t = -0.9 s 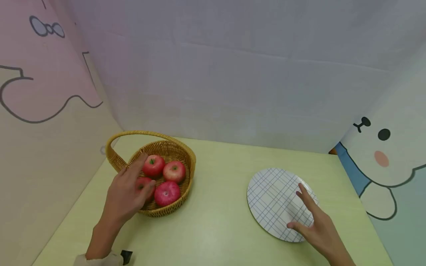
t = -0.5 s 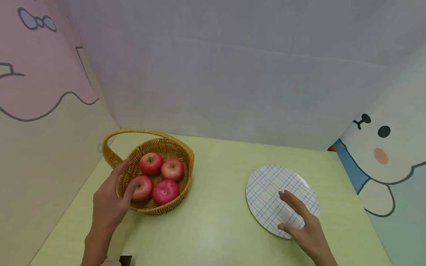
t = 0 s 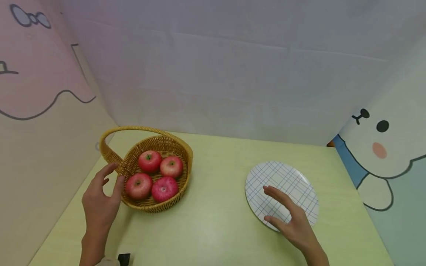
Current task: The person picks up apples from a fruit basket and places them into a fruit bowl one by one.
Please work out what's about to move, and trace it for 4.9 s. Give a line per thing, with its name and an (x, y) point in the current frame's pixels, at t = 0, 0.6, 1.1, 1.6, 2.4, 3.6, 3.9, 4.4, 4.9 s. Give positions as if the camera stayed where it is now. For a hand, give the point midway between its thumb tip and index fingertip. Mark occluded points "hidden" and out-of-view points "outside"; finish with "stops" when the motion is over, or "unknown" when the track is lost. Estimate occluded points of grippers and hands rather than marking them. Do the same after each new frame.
right hand: (267, 204) (248, 197) (234, 198) (218, 195) (192, 195) (155, 182) (148, 181) (141, 180) (135, 182)

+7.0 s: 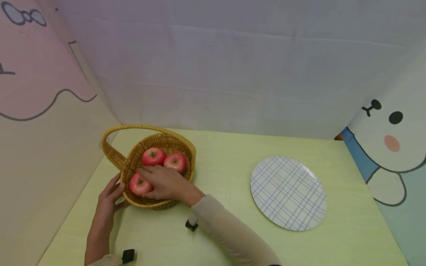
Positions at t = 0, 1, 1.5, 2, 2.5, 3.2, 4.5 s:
pinkish-red apple with stem: (142, 184) (143, 181) (154, 178) (171, 178) (188, 176) (220, 169) (270, 171)
right hand: (139, 183) (141, 181) (152, 178) (169, 179) (188, 178) (222, 170) (271, 173)

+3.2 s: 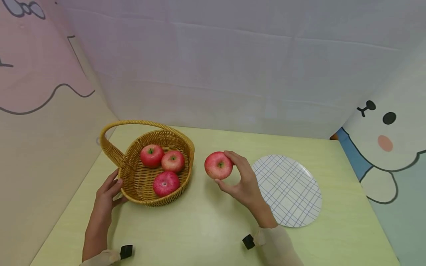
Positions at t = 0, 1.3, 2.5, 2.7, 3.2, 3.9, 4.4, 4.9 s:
pinkish-red apple with stem: (218, 166) (266, 169) (269, 168) stops
right hand: (220, 167) (268, 170) (271, 167) (271, 168) (274, 170) (275, 170) (276, 168) (279, 166)

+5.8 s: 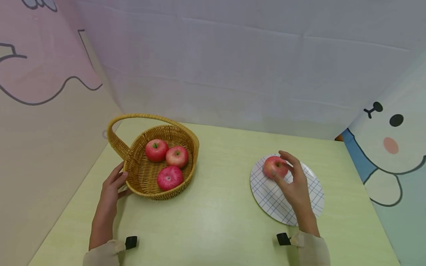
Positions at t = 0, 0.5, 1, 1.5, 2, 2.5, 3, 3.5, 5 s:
right hand: (276, 163) (258, 163) (237, 164) (221, 171) (204, 172) (189, 169) (174, 165) (167, 171) (155, 181)

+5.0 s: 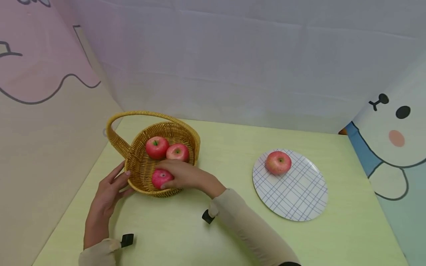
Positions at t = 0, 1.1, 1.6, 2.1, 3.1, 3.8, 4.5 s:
deep pink apple: (164, 178) (159, 175) (163, 171) (169, 167) (189, 169) (213, 170) (232, 168)
right hand: (156, 179) (151, 176) (156, 170) (163, 168) (184, 168) (209, 169) (229, 167)

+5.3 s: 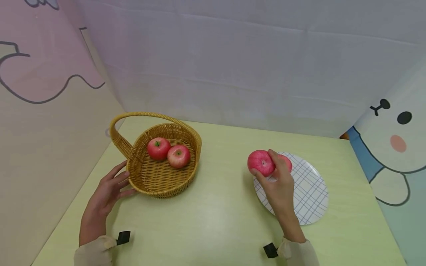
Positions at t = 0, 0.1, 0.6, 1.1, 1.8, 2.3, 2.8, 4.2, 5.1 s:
deep pink apple: (262, 163) (265, 163) (286, 161) (303, 163) (311, 169) (307, 171) stops
right hand: (259, 161) (263, 160) (284, 157) (304, 158) (315, 163) (310, 164) (309, 165) (311, 164) (296, 166)

